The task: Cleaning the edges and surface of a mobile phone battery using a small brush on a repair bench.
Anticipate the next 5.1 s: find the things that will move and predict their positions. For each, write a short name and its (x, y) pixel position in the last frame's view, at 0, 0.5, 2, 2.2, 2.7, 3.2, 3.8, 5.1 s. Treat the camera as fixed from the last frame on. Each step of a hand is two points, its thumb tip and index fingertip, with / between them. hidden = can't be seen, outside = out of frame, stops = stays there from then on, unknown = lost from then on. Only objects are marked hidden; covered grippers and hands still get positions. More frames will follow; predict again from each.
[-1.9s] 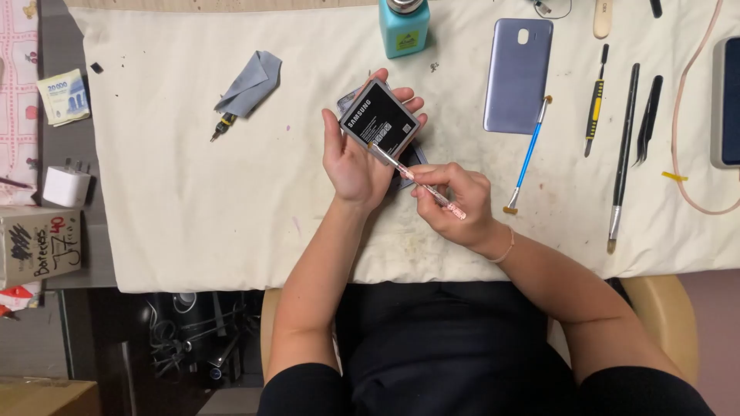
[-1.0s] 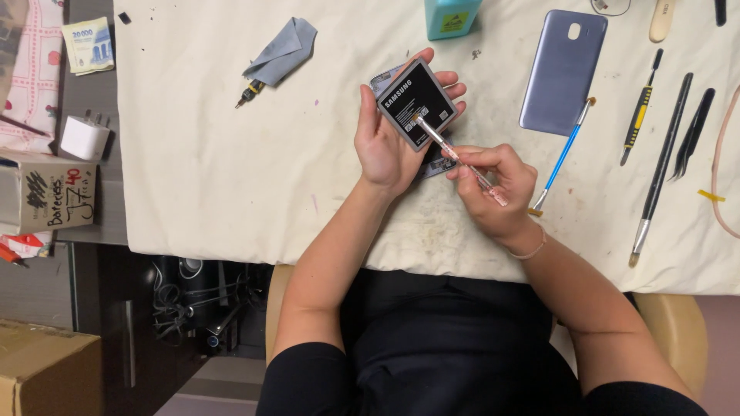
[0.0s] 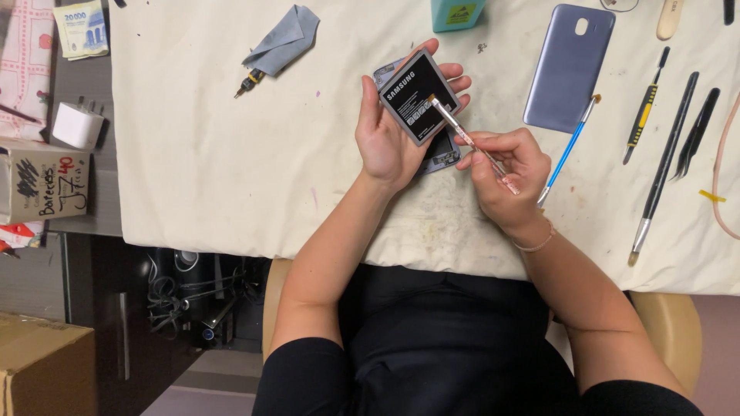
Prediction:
small brush with pink glitter handle: (473, 144) (487, 139) (482, 140) (482, 140) (473, 146) (470, 152) (461, 163) (457, 169)
left hand: (365, 75)/(434, 45) (366, 77)/(436, 46) (367, 75)/(436, 47) (367, 75)/(436, 45) (367, 77)/(434, 45) (370, 79)/(436, 47) (355, 83)/(437, 48) (353, 90)/(438, 48)
right hand: (476, 152)/(484, 150) (491, 140)/(495, 144) (483, 146)/(492, 147) (484, 144)/(492, 147) (475, 155)/(485, 154) (471, 161)/(479, 158) (460, 171)/(466, 167) (459, 177)/(463, 173)

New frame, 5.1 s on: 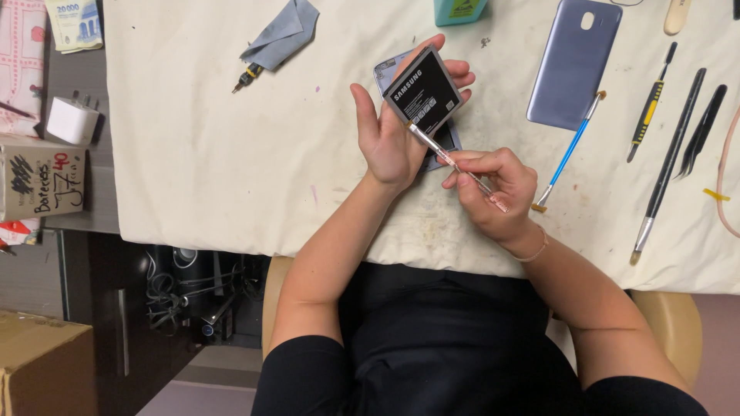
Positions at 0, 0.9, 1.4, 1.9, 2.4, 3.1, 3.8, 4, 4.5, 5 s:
small brush with pink glitter handle: (458, 166) (466, 157) (475, 149) (479, 144) (482, 141) (491, 131) (478, 140) (476, 141) (464, 155) (460, 161)
left hand: (353, 86)/(441, 43) (351, 88)/(444, 41) (352, 84)/(445, 42) (349, 85)/(443, 42) (349, 84)/(445, 42) (352, 81)/(443, 45) (354, 80)/(442, 44) (372, 73)/(443, 43) stops
right hand: (460, 175)/(464, 170) (464, 167)/(468, 159) (475, 157)/(479, 152) (480, 153)/(486, 150) (484, 147)/(492, 148) (496, 136)/(501, 138) (482, 147)/(487, 145) (479, 149)/(486, 147) (467, 163)/(472, 161) (461, 168)/(466, 164)

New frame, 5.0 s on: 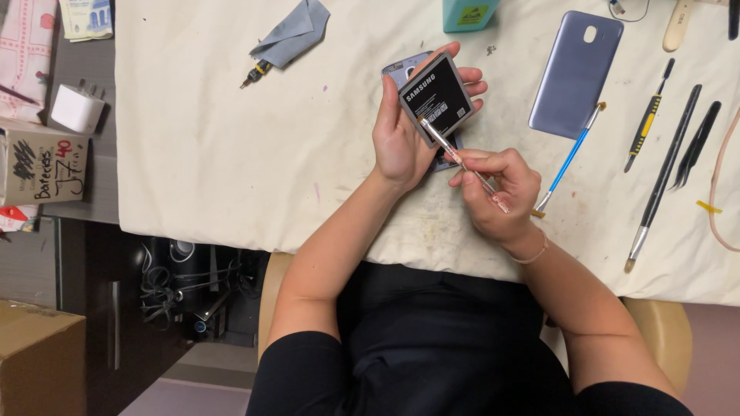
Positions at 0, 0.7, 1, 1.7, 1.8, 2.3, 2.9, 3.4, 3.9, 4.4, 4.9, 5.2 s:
small brush with pink glitter handle: (465, 164) (467, 158) (469, 154) (494, 136) (494, 136) (498, 134) (494, 136) (479, 145) (465, 158) stops
right hand: (465, 172)/(471, 168) (470, 167)/(478, 165) (471, 164)/(478, 160) (498, 142)/(505, 143) (499, 142)/(505, 141) (501, 141)/(507, 143) (495, 145)/(501, 145) (481, 157)/(488, 153) (466, 167)/(470, 163) stops

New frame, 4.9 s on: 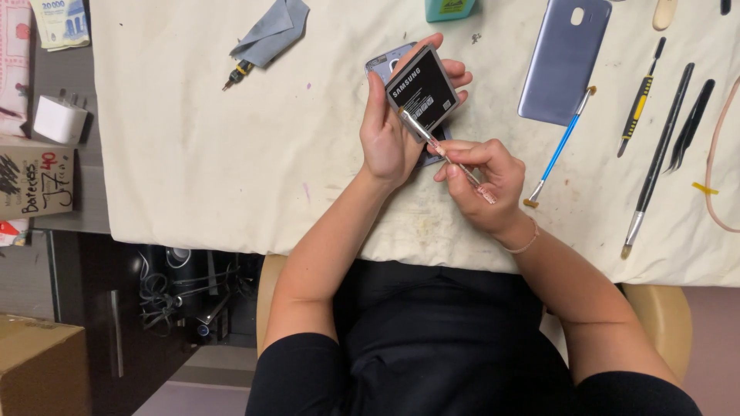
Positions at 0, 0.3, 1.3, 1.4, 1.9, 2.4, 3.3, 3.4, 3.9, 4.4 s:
small brush with pink glitter handle: (447, 156) (448, 152) (471, 133) (479, 128) (484, 125) (483, 127) (467, 137) (469, 137) (458, 144) (452, 149)
left hand: (371, 72)/(437, 41) (371, 72)/(437, 41) (370, 71)/(441, 38) (372, 73)/(442, 40) (374, 70)/(454, 51) (374, 70)/(454, 52) (378, 76)/(448, 47) (385, 74)/(451, 46) (388, 65)/(453, 43) (389, 68)/(455, 43)
right hand: (450, 166)/(455, 162) (452, 164)/(457, 159) (476, 142)/(486, 141) (484, 135)/(492, 133) (488, 134)/(495, 131) (487, 138)/(496, 135) (469, 151)/(477, 146) (468, 152)/(477, 147) (458, 157)/(461, 147) (455, 160)/(459, 154)

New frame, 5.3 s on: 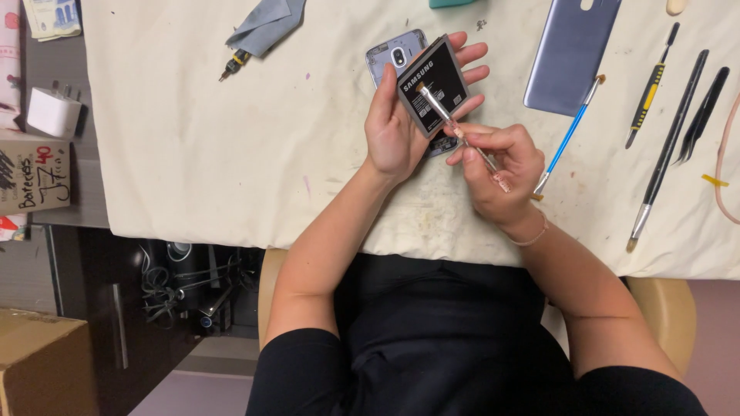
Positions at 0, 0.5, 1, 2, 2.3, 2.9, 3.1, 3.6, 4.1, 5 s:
small brush with pink glitter handle: (464, 138) (473, 129) (477, 126) (484, 121) (488, 119) (481, 121) (484, 118) (483, 123) (468, 134) (459, 142)
right hand: (468, 149)/(477, 146) (478, 141)/(487, 136) (481, 136)/(491, 135) (488, 133)/(497, 128) (493, 128)/(499, 126) (486, 134)/(494, 130) (487, 132)/(494, 128) (482, 137)/(489, 130) (469, 146)/(474, 140) (464, 154)/(470, 149)

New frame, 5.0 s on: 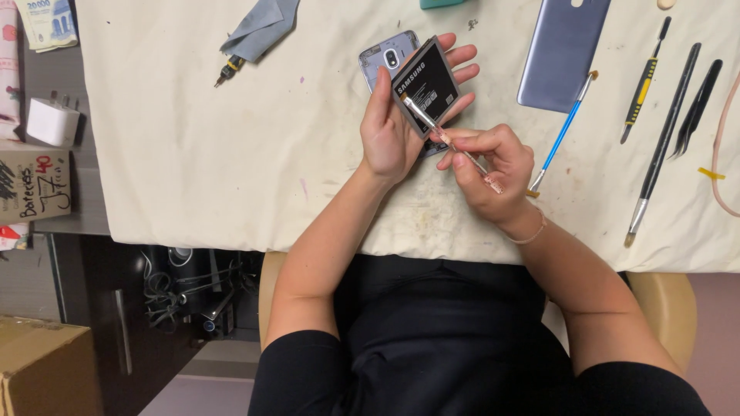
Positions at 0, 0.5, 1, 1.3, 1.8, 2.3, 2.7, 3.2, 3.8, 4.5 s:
small brush with pink glitter handle: (451, 142) (455, 141) (474, 119) (476, 118) (481, 116) (475, 120) (468, 126) (457, 137) stops
right hand: (456, 154)/(462, 149) (461, 151)/(467, 148) (479, 131)/(486, 128) (482, 127)/(492, 126) (487, 124)/(495, 124) (480, 134)/(489, 130) (474, 139)/(484, 136) (464, 151)/(472, 146) stops

